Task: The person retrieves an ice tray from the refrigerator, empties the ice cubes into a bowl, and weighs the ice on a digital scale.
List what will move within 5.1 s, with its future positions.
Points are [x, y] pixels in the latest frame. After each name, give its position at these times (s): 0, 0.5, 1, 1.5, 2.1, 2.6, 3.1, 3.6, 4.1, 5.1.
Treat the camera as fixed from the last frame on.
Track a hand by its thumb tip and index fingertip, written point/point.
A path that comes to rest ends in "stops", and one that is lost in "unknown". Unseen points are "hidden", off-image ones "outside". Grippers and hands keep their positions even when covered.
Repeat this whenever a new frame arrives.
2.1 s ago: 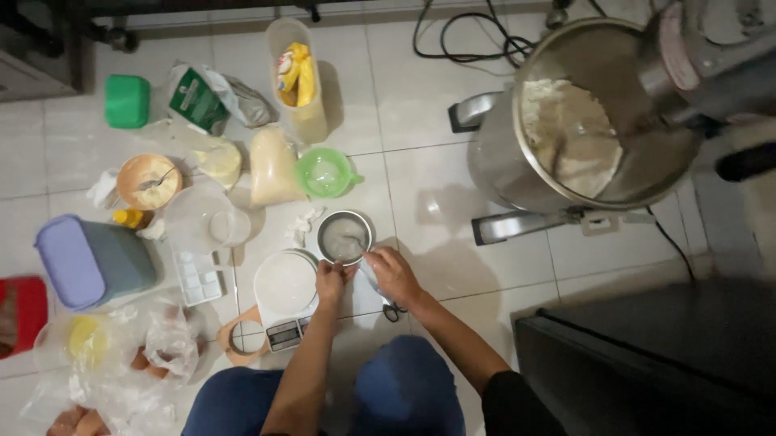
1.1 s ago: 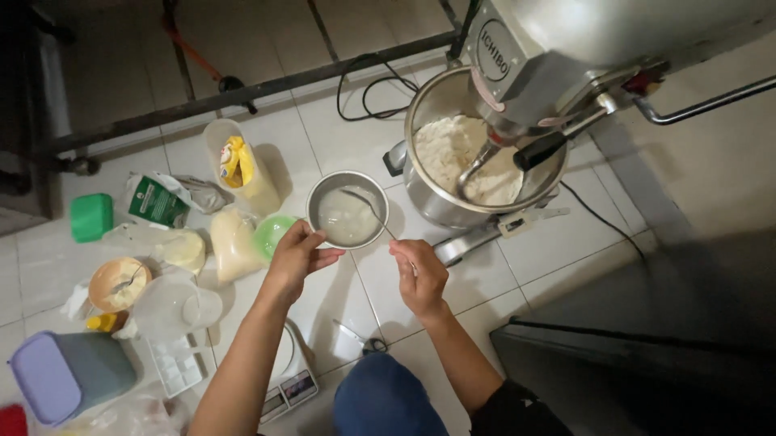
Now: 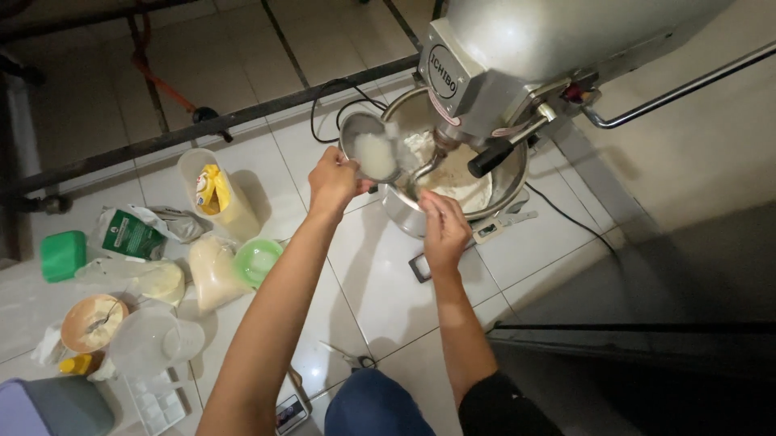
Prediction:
small steel bowl: [370, 147] [379, 144] [390, 133] [399, 128] [400, 130] [386, 129] [381, 138] [346, 210] [312, 322] [291, 307]
metal spoon: [409, 185] [391, 179] [401, 184] [407, 188] [408, 182] [409, 188] [414, 181] [360, 251] [318, 336] [309, 322]
left hand: [354, 163]/[352, 165] [358, 161]/[362, 165] [382, 158]/[378, 144] [390, 162]/[388, 147] [392, 167]/[391, 153] [375, 165]/[374, 154] [371, 170]/[369, 164] [339, 242]/[339, 243] [311, 342]/[312, 345] [47, 393]/[52, 384]
right hand: [426, 200]/[422, 193] [414, 202]/[412, 193] [415, 199]/[412, 190] [415, 203]/[413, 189] [422, 206]/[418, 192] [425, 213]/[420, 201] [428, 218]/[426, 205] [368, 267]/[368, 261] [329, 356]/[331, 344] [232, 307]/[224, 301]

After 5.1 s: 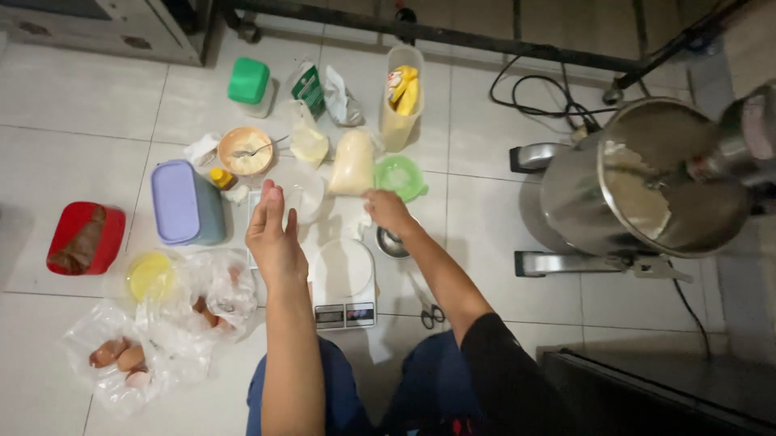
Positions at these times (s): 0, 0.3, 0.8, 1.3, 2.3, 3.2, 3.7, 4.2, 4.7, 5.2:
crumpled white tissue: [361, 223] [356, 217] [346, 204] [371, 215] hidden [350, 226] stops
left hand: [275, 195]/[275, 189] [214, 210]/[238, 187] [341, 210]/[327, 183] [367, 214]/[368, 202] [341, 203]/[329, 176] [351, 182]/[337, 164] [360, 183]/[344, 164] [365, 185]/[335, 163] [366, 192]/[334, 169] [287, 198]/[244, 180]
right hand: [367, 205]/[360, 195] [358, 217]/[357, 220] [347, 206]/[347, 199] [379, 215]/[380, 195] [440, 207]/[432, 186] [474, 198]/[467, 184] [461, 206]/[461, 187] [465, 210]/[466, 193] [458, 218]/[457, 197] [456, 215]/[462, 193]

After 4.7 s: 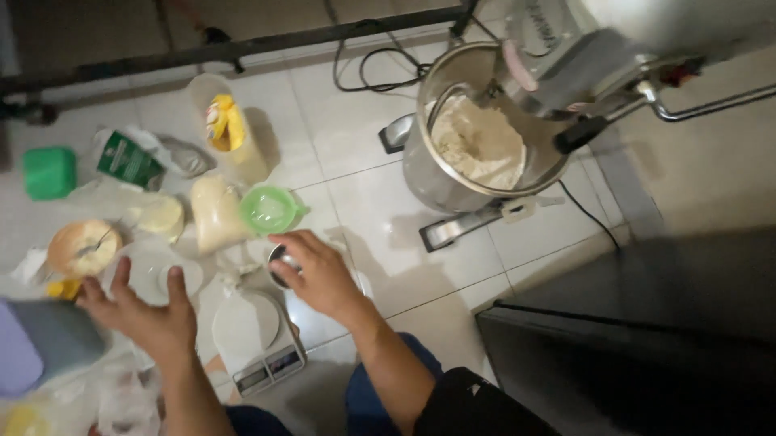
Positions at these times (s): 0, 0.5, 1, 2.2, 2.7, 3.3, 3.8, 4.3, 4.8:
thin plastic bag of eggs: [127, 394] [127, 394] [127, 394] [127, 394] [127, 394] [127, 394] [120, 422] outside [131, 413]
left hand: [175, 270]/[125, 261] [65, 323]/outside outside outside outside outside outside outside/[112, 435] outside
right hand: [273, 265]/[270, 239] [274, 259]/[271, 234] [280, 310]/[280, 286] outside [250, 408]/[239, 398] [243, 383]/[237, 371] [145, 418]/[139, 386] outside/[123, 427] [170, 398]/[175, 372]

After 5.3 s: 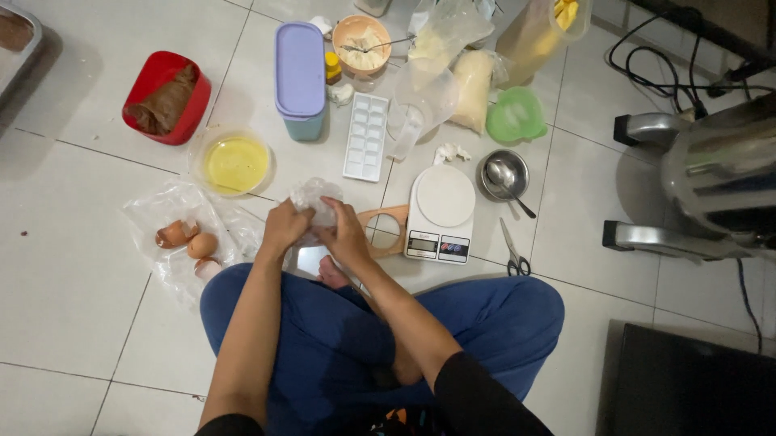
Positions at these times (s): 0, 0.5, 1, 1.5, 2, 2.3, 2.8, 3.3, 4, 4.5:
thin plastic bag of eggs: [315, 202] [310, 202] [301, 174] [308, 178] [312, 183] [294, 183] stops
left hand: [316, 208]/[305, 201] [294, 211]/[302, 205] [295, 193]/[291, 165] [316, 199]/[307, 177] [333, 224]/[312, 182] [377, 208]/[363, 171] [376, 181]/[371, 159] [373, 168]/[361, 169] [382, 172]/[372, 176] [372, 163]/[369, 188]
right hand: [314, 229]/[323, 197] [311, 209]/[313, 198] [301, 198]/[305, 147] [320, 229]/[311, 191] [420, 238]/[413, 212] [502, 234]/[504, 209] [523, 213]/[526, 199] [491, 192]/[496, 193] [492, 202]/[498, 204] [491, 200]/[499, 205]

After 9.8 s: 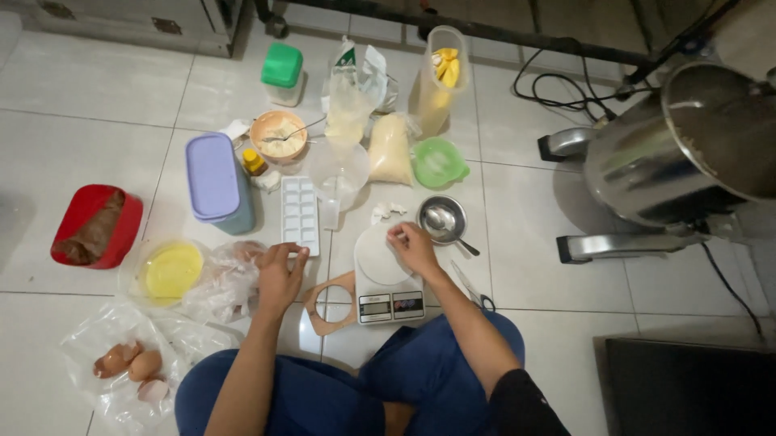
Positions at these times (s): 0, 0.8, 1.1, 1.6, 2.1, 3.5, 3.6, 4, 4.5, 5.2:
clear plastic measuring jug: [337, 173] [328, 168] [325, 172] [336, 187] [324, 170] [489, 170] [488, 167] [485, 164] [487, 160] [503, 168]
left hand: [307, 250]/[302, 252] [317, 244]/[279, 215] [314, 245]/[277, 218] [310, 247]/[275, 218] [310, 245]/[275, 219] [313, 245]/[280, 220] stops
right hand: [387, 234]/[391, 232] [318, 211]/[325, 213] [335, 209]/[340, 217] [356, 231]/[365, 231] [338, 212]/[348, 217] [506, 185]/[525, 185] [503, 180]/[522, 181] [495, 173]/[514, 172] [496, 173]/[516, 171] [524, 177]/[539, 181]

